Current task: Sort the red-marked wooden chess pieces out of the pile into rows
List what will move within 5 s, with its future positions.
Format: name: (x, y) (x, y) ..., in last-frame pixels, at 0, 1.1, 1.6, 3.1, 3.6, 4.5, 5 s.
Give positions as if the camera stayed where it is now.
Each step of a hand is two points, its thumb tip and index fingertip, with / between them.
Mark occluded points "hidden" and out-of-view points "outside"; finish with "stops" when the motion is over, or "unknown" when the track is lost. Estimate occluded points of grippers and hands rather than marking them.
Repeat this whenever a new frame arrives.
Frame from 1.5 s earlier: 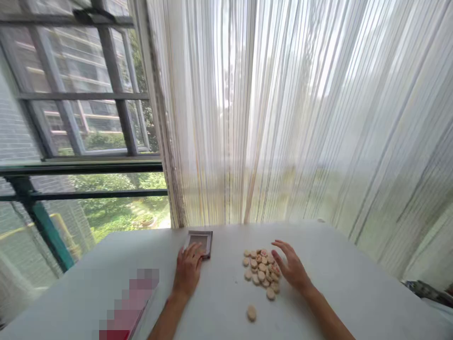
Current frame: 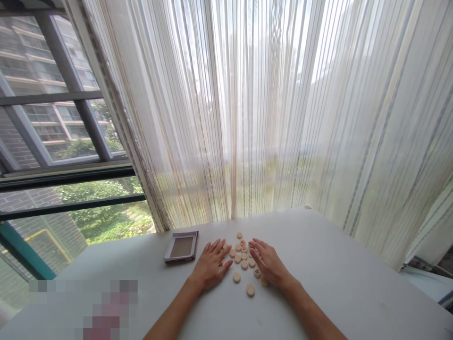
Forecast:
pile of round wooden chess pieces: (244, 258) (226, 261) (219, 263) (220, 258) stops
left hand: (231, 263)/(233, 246) (209, 273)/(210, 256) (203, 268)/(206, 257) (204, 269)/(205, 266) (212, 276)/(210, 261) (188, 257)/(194, 249) (212, 280)/(208, 250)
right hand: (252, 251)/(248, 244) (250, 300)/(242, 254) (224, 288)/(221, 250) (228, 238)/(229, 227) (234, 277)/(232, 244) (235, 239)/(232, 234) (230, 252)/(232, 234)

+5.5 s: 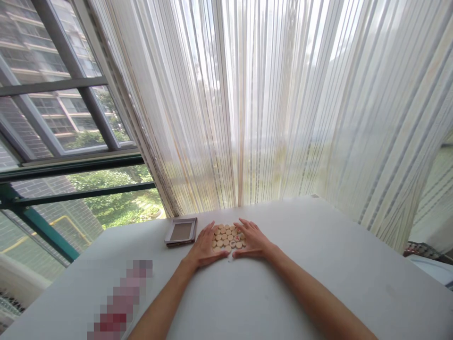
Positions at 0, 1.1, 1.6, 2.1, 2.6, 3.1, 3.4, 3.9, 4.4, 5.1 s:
pile of round wooden chess pieces: (229, 237) (227, 228) stops
red-marked wooden chess piece: hidden hidden hidden hidden hidden hidden hidden (238, 216) (249, 212) (266, 240)
left hand: (225, 254)/(219, 226) (223, 235)/(220, 220) (209, 245)/(213, 241) (207, 245)/(210, 238) (214, 253)/(216, 242) (217, 257)/(219, 240) (215, 256)/(217, 239) (207, 249)/(213, 247) (208, 248)/(212, 246) (210, 249)/(214, 249)
right hand: (236, 258)/(235, 224) (235, 228)/(235, 216) (259, 230)/(254, 227) (254, 234)/(250, 233) (246, 247)/(241, 233) (245, 246)/(239, 232) (241, 241)/(235, 231) (235, 215)/(236, 213) (248, 210)/(246, 210) (264, 242)/(262, 239)

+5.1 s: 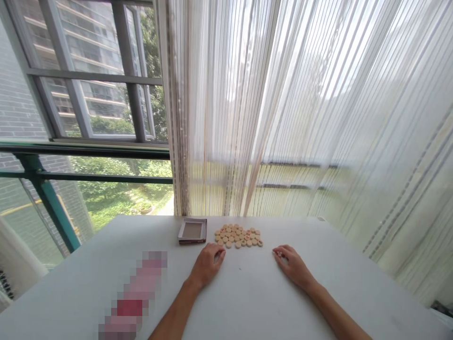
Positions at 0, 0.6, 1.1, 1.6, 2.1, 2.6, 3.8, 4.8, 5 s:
red-marked wooden chess piece: (277, 253) (251, 266) (244, 263) (243, 267) (242, 266) (243, 269) (243, 265) (271, 263) (271, 264)
left hand: (224, 252)/(227, 253) (226, 253)/(228, 255) (239, 268)/(240, 267) (244, 275)/(243, 266) (245, 274)/(241, 268) (246, 274)/(243, 268) (245, 273)/(244, 266) (234, 258)/(235, 262) (234, 258)/(235, 263)
right hand: (276, 254)/(272, 252) (250, 269)/(248, 264) (248, 262)/(247, 260) (246, 264)/(248, 268) (247, 267)/(244, 266) (246, 266)/(248, 269) (246, 266)/(246, 265) (272, 261)/(269, 263) (273, 262)/(270, 264)

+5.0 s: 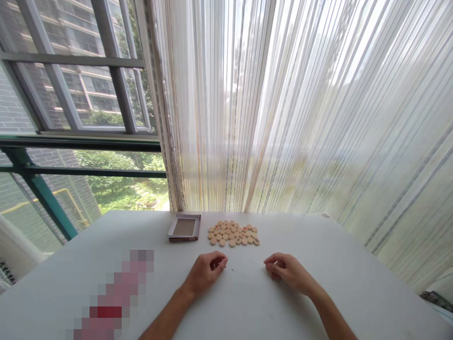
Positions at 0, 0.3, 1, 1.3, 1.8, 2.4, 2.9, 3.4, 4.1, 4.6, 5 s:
red-marked wooden chess piece: (268, 266) (269, 268) (270, 267) (271, 266) (267, 260) (243, 272) (245, 269) (243, 266) (247, 271) (245, 269) (243, 265)
left hand: (226, 259)/(228, 264) (227, 260)/(227, 265) (227, 260)/(227, 266) (227, 259)/(227, 265) (228, 260)/(228, 265) (248, 268)/(248, 270) (243, 267)/(249, 268) (244, 269)/(244, 259) (247, 277)/(248, 269) (246, 272)/(246, 264) (245, 270)/(244, 263)
right hand: (269, 264)/(266, 266) (269, 265)/(269, 267) (272, 271)/(269, 269) (273, 274)/(269, 267) (265, 265)/(263, 258) (245, 276)/(241, 267) (245, 275)/(241, 265) (248, 270)/(241, 258) (247, 270)/(249, 269) (250, 268)/(246, 265) (247, 270)/(244, 263)

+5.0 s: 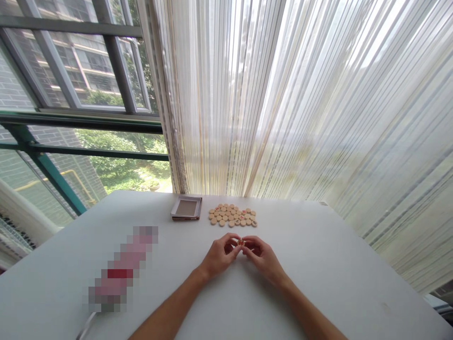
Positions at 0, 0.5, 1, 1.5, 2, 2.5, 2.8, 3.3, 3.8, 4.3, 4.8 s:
red-marked wooden chess piece: (241, 243) (239, 247) (242, 242) (243, 247) (247, 246) (261, 246) (266, 245) (266, 244) (264, 245) stops
left hand: (243, 247)/(242, 242) (239, 243)/(240, 243) (243, 248)/(241, 241) (245, 254)/(243, 245) (242, 250)/(242, 242) (233, 246)/(236, 244) stops
right hand: (245, 247)/(242, 241) (243, 249)/(240, 243) (246, 247)/(243, 239) (245, 249)/(244, 245) (248, 247)/(246, 238) (260, 243)/(260, 241) (264, 241)/(265, 243) (265, 239)/(266, 239) (264, 241)/(264, 243) stops

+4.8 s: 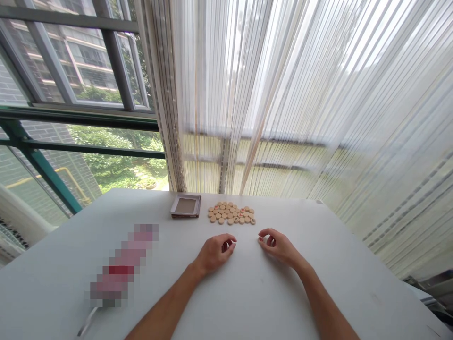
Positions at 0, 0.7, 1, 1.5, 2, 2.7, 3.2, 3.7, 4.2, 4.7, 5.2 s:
red-marked wooden chess piece: hidden hidden hidden hidden (245, 208) (260, 213) stops
dark-marked wooden chess piece: hidden hidden hidden hidden hidden hidden (247, 221) (244, 229) (243, 231) (261, 225) (248, 237)
right hand: (261, 241)/(260, 238) (262, 244)/(259, 238) (270, 231)/(262, 227) (268, 229)/(253, 216) (247, 213)/(238, 208) (261, 214)/(257, 212) (247, 225)/(242, 225) (244, 232)/(242, 232) (246, 233)/(243, 229) (265, 227)/(262, 223) (250, 236)/(247, 231)

